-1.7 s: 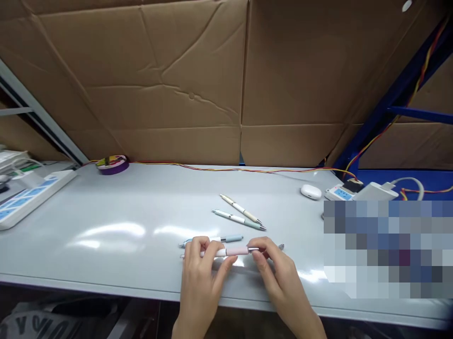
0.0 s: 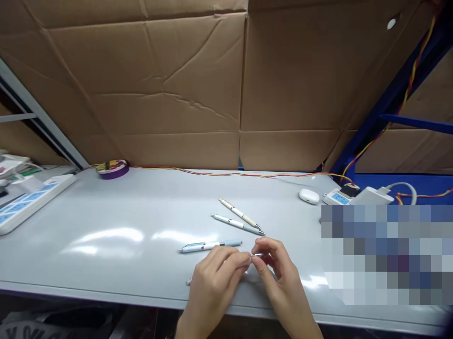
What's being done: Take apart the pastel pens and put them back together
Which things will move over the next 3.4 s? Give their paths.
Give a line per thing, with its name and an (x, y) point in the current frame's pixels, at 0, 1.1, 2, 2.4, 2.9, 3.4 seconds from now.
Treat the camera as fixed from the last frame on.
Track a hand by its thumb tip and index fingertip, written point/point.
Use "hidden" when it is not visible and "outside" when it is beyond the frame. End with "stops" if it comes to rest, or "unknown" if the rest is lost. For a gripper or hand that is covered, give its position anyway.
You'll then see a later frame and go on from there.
pink and white pen: (221, 269) (217, 268) (201, 253) (203, 245) stops
green and white pen: (238, 224) (238, 224) (235, 226) (245, 221) (217, 280) (214, 270)
silver cone pen tip: (256, 255) (288, 245) hidden hidden (287, 250) (287, 250)
silver cone pen tip: (261, 234) (261, 234) (271, 234) (275, 234) (251, 269) (249, 264)
left hand: (243, 263)/(252, 260) (232, 265)/(240, 261) (211, 253)/(229, 252) (205, 246)/(215, 248) (232, 265)/(237, 277) (240, 263)/(235, 265)
right hand: (257, 256)/(255, 246) (287, 247)/(283, 243) (262, 241)/(256, 239) (276, 238)/(271, 238) (250, 265)/(250, 280) (249, 256)/(258, 280)

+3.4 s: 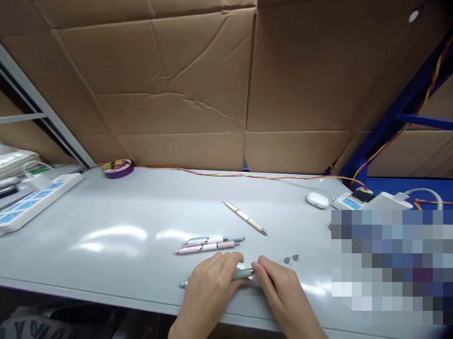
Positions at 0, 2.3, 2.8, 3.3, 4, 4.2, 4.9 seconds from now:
green and white pen: (219, 278) hidden hidden (208, 269) (214, 251) stops
cream and white pen: (245, 218) (245, 218) (245, 218) (245, 218) (245, 218) (245, 223) (240, 226)
silver cone pen tip: (256, 271) (265, 255) (259, 253) stops
right hand: (255, 263)/(265, 289) (264, 256)/(257, 256) (265, 258)/(254, 255) (256, 260)/(247, 249) (265, 234)/(263, 231) (265, 228)/(262, 235) (257, 233)/(258, 241)

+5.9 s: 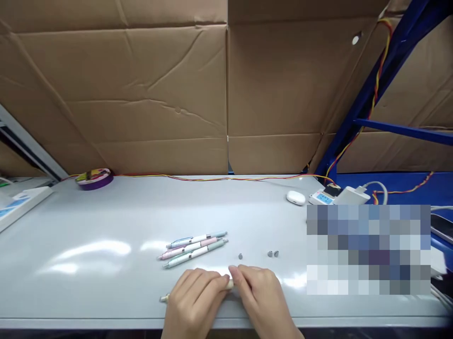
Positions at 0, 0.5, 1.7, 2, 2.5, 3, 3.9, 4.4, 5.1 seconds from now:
cream and white pen: (200, 291) (200, 280) (192, 277) stops
silver cone pen tip: (240, 256) (240, 256) (240, 256) (240, 256) (240, 256) (240, 256) (259, 250) (262, 251) (264, 251)
silver cone pen tip: hidden (236, 275) (260, 267) (278, 251) (258, 256) (252, 253) hidden hidden hidden
left hand: (221, 283)/(229, 286) (221, 279)/(229, 274) (206, 272)/(223, 262) (209, 266)/(220, 260) (210, 268)/(221, 260) stops
right hand: (232, 265)/(244, 293) (232, 267)/(241, 288) (257, 258)/(264, 285) (274, 254)/(277, 259) (263, 256)/(257, 257) (255, 255)/(250, 256) (264, 253)/(256, 255) (263, 254)/(257, 252) (272, 257)/(259, 251)

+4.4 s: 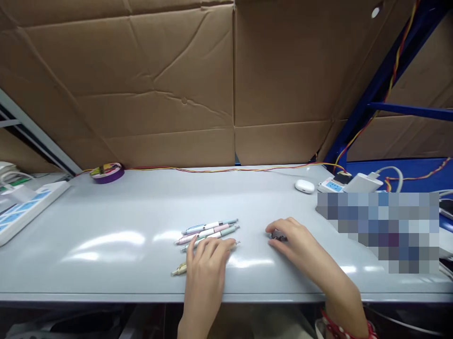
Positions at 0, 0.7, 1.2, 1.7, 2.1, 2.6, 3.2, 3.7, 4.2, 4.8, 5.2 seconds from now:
silver cone pen tip: (284, 238) (284, 238) (285, 238) (284, 241) hidden hidden hidden hidden (280, 238) (278, 234) (277, 232)
right hand: (274, 238)/(268, 237) (282, 241)/(270, 236) (285, 243)/(277, 234) (284, 245)/(279, 243) (282, 242)/(278, 242) (280, 240)/(273, 243) (278, 237)/(269, 237) (276, 238)/(267, 235) (284, 245)/(280, 238) (282, 236)/(276, 239) (281, 235)/(272, 234)

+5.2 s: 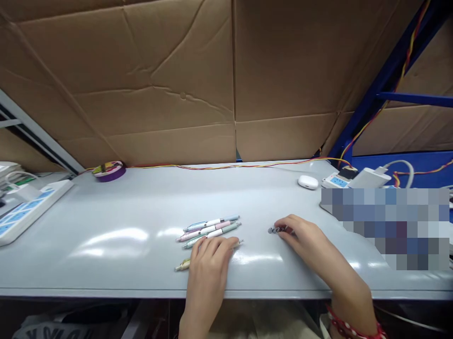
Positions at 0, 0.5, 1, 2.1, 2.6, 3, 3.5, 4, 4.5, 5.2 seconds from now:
cream and white pen: (208, 255) (208, 255) (208, 255) (208, 256) (212, 249) (213, 249) (214, 242) (215, 247) (222, 252) (222, 253)
silver cone pen tip: (270, 231) (270, 231) (270, 231) (270, 231) (270, 231) (270, 231) (271, 230) (273, 229) (262, 240) (254, 246)
left hand: (226, 249)/(238, 243) (226, 250)/(238, 244) (226, 250)/(238, 244) (226, 250)/(238, 244) (216, 253)/(226, 242) (196, 264)/(200, 252) (219, 252)/(227, 239) (217, 244)/(220, 243) (220, 255)/(225, 252) (223, 257)/(227, 254)
right hand: (283, 231)/(274, 230) (284, 230)/(277, 229) (286, 231)/(276, 229) (288, 228)/(276, 222) (296, 222)/(287, 214) (251, 244)/(240, 236) (264, 237)/(255, 234) (279, 231)/(274, 231) (269, 243)/(263, 244) (258, 246)/(250, 246)

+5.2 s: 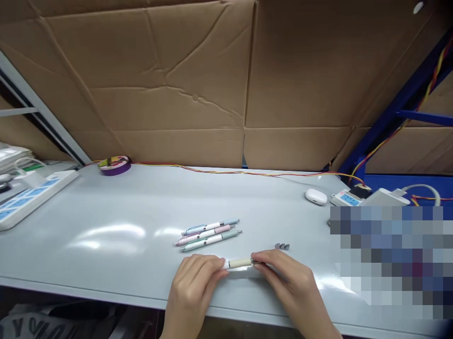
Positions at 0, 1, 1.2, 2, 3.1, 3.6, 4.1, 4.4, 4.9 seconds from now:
cream and white pen: (221, 266) (222, 271) (223, 266) (227, 276) (244, 299) (240, 292) (302, 259) (298, 221) (292, 231)
silver cone pen tip: (256, 261) (257, 268) (257, 259) (263, 272) (260, 255) (248, 255) (337, 220) (278, 200) (269, 221)
left hand: (221, 269)/(226, 268) (225, 272)/(227, 272) (225, 270)/(226, 272) (229, 273)/(230, 278) (236, 321)/(239, 288) unknown
right hand: (261, 263)/(251, 262) (255, 263)/(257, 281) (256, 262)/(252, 265) (259, 259)/(261, 275) (239, 285)/(226, 280) (227, 294)/(228, 304) (300, 262)/(281, 261) (304, 226)/(301, 227) (295, 234)/(290, 223)

